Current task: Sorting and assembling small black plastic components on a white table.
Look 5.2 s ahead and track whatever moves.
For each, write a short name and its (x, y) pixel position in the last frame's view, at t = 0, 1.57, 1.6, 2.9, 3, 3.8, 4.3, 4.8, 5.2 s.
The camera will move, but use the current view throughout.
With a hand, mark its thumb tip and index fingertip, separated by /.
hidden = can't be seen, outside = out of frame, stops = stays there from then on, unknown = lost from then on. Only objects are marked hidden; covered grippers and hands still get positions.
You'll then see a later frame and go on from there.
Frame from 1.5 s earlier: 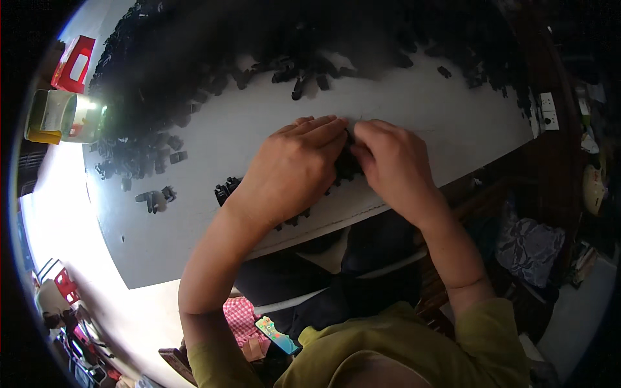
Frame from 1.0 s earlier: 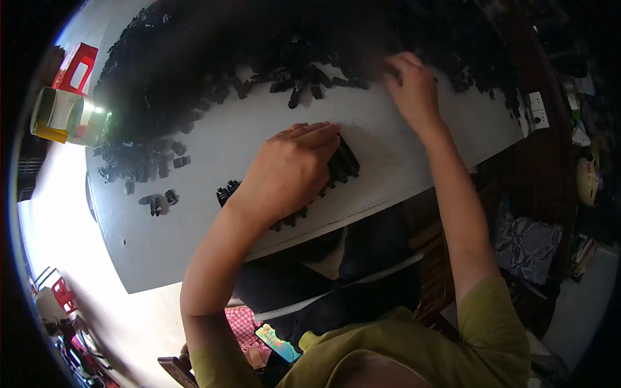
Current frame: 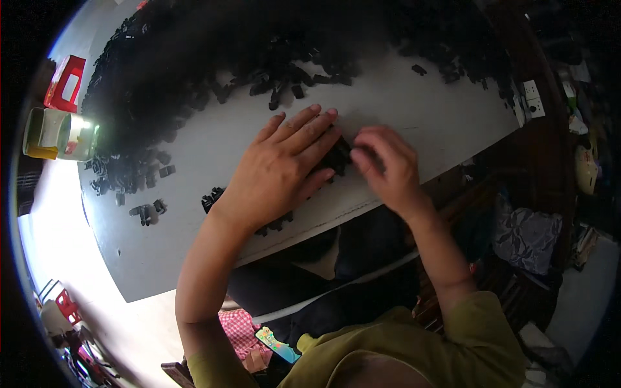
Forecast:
long black plastic housing: hidden hidden hidden hidden hidden (264, 86) (351, 130) (349, 130) hidden
left hand: (322, 167)/(337, 128) (323, 168)/(332, 131) (323, 168)/(332, 131) (332, 175)/(341, 127) (333, 177)/(345, 125) (340, 180)/(344, 130) (340, 178)/(345, 121) (337, 177)/(345, 121) (335, 178)/(343, 115)
right hand: (352, 149)/(360, 141) (343, 142)/(353, 140) (342, 140)/(353, 137) (362, 141)/(366, 138) (362, 139)/(366, 136) (287, 87)/(280, 82) (360, 126)/(364, 127) (375, 137)/(381, 137) (360, 126)/(367, 124)

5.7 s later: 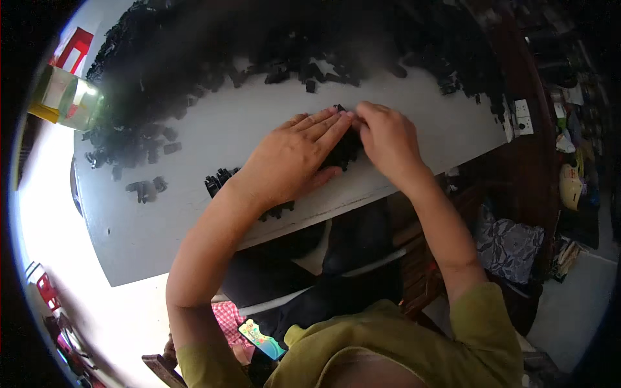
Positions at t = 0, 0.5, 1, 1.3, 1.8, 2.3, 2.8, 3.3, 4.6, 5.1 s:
row of black plastic housings: (287, 170) (287, 170) (288, 170) (286, 171) (290, 169) (291, 169) (293, 167) (296, 164) (296, 153) (293, 157)
long black plastic housing: (395, 68) (395, 68) (395, 68) (391, 64) (363, 129) (365, 129) hidden hidden hidden hidden
left hand: (333, 166)/(349, 112) (335, 166)/(350, 120) (334, 169)/(353, 130) stops
right hand: (358, 119)/(361, 117) (368, 152)/(370, 144) (411, 101)/(414, 97) (391, 60)/(395, 57) (365, 114)/(372, 105) (361, 78)/(358, 78) (380, 126)/(383, 129) (378, 124)/(386, 121) (356, 117)/(353, 105) (365, 111)/(364, 108)

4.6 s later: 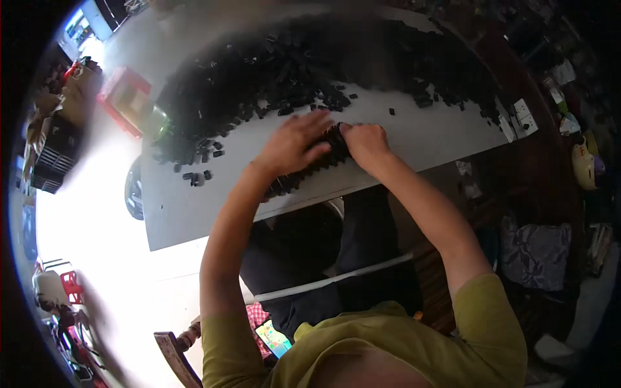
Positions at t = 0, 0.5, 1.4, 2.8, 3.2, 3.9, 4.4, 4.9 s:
row of black plastic housings: (305, 163) (300, 163) (295, 178) stops
small black plastic clip: (392, 112) (392, 112) (380, 124) hidden hidden hidden hidden hidden
small black plastic clip: (309, 114) (309, 114) (309, 114) (308, 113) (338, 122) (330, 134) hidden hidden
small black plastic clip: hidden hidden hidden hidden hidden hidden (354, 101) (340, 131)
left hand: (323, 146)/(329, 121) (259, 183)/(256, 156) (356, 190)/(353, 154) (354, 184)/(351, 157) (348, 182)/(347, 159) (347, 178)/(346, 162) unknown
right hand: (350, 137)/(347, 128) (356, 131)/(356, 129) (384, 122)/(388, 120) (315, 118)/(317, 116) (343, 122)/(343, 123) (341, 138)/(340, 134) (358, 104)/(353, 101) (344, 131)/(339, 127)

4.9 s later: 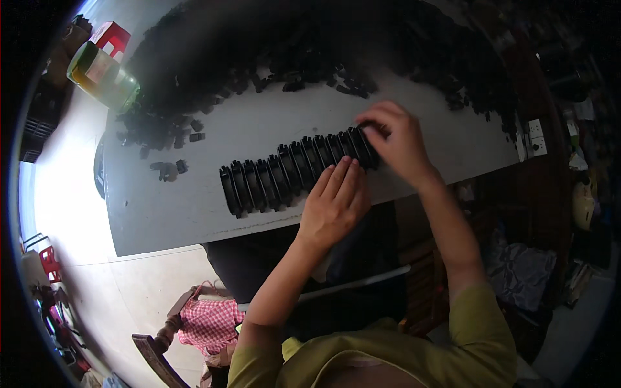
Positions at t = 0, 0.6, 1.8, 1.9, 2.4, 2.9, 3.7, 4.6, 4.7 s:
row of black plastic housings: (297, 172) (297, 172) (282, 206) (282, 206) (282, 206) (296, 170) stops
small black plastic clip: (362, 125) (349, 132) hidden hidden hidden hidden hidden hidden hidden
small black plastic clip: hidden hidden (370, 97) (372, 95) (348, 129) (333, 137) hidden hidden hidden
left hand: (360, 189)/(360, 170) (360, 188)/(360, 172) (77, 259)/(125, 43) (85, 257)/(126, 51) (137, 252)/(165, 108) (343, 200)/(346, 168) (327, 201)/(332, 178) (333, 197)/(333, 170) (333, 197)/(333, 170)
right hand: (367, 127)/(361, 120) (356, 147)/(351, 140) (368, 100)/(371, 91) (370, 99)/(374, 93) (351, 130)/(348, 122) (341, 141)/(338, 133) (374, 86)/(374, 78) (330, 143)/(326, 132) (330, 144)/(325, 133)

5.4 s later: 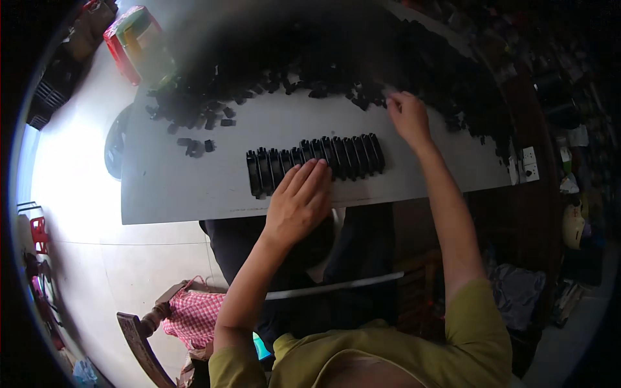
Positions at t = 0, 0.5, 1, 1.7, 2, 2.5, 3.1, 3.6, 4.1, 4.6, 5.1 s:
small black plastic clip: (390, 98) (334, 138) (326, 138) hidden hidden hidden hidden hidden hidden hidden hidden
small black plastic clip: hidden hidden hidden hidden hidden (341, 134) (331, 139) (323, 143) hidden hidden hidden
small black plastic clip: hidden hidden hidden hidden hidden hidden hidden hidden hidden (374, 103) (308, 139)
left hand: (324, 195)/(331, 171) (327, 195)/(330, 168) (329, 197)/(330, 171) (325, 197)/(328, 172) (313, 196)/(319, 174) (316, 196)/(319, 173) (317, 197)/(321, 173) (318, 197)/(320, 173) (304, 192)/(307, 166) (307, 199)/(311, 167) unknown
right hand: (380, 104)/(380, 97) (343, 137)/(337, 128) (332, 153)/(326, 142) (337, 160)/(327, 143) (367, 105)/(376, 108) (345, 133)/(343, 126) (325, 153)/(327, 150) (327, 159)/(332, 160) (359, 107)/(354, 103) (367, 105)/(371, 105) (310, 142)/(312, 136)

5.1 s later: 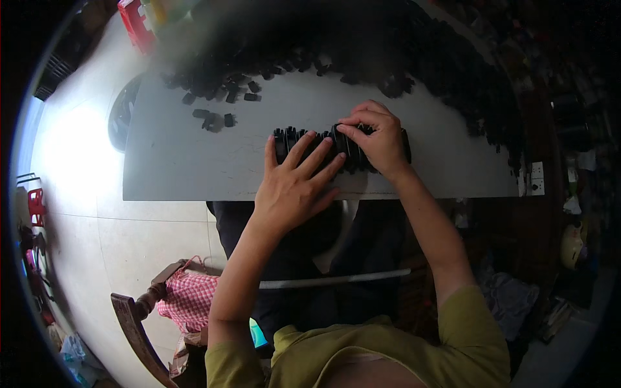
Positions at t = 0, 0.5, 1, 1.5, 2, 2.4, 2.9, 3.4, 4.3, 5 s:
small black plastic clip: hidden hidden hidden hidden hidden (370, 95) (364, 102) (324, 136) hidden hidden
right hand: (341, 128)/(343, 122) (347, 139)/(346, 137) (314, 100)/(303, 97) (293, 102)/(295, 94) (337, 102)/(340, 93) (377, 85)/(375, 76) (363, 106)/(364, 100) (330, 140)/(331, 133) (362, 169)/(361, 129) (397, 96)/(396, 90)

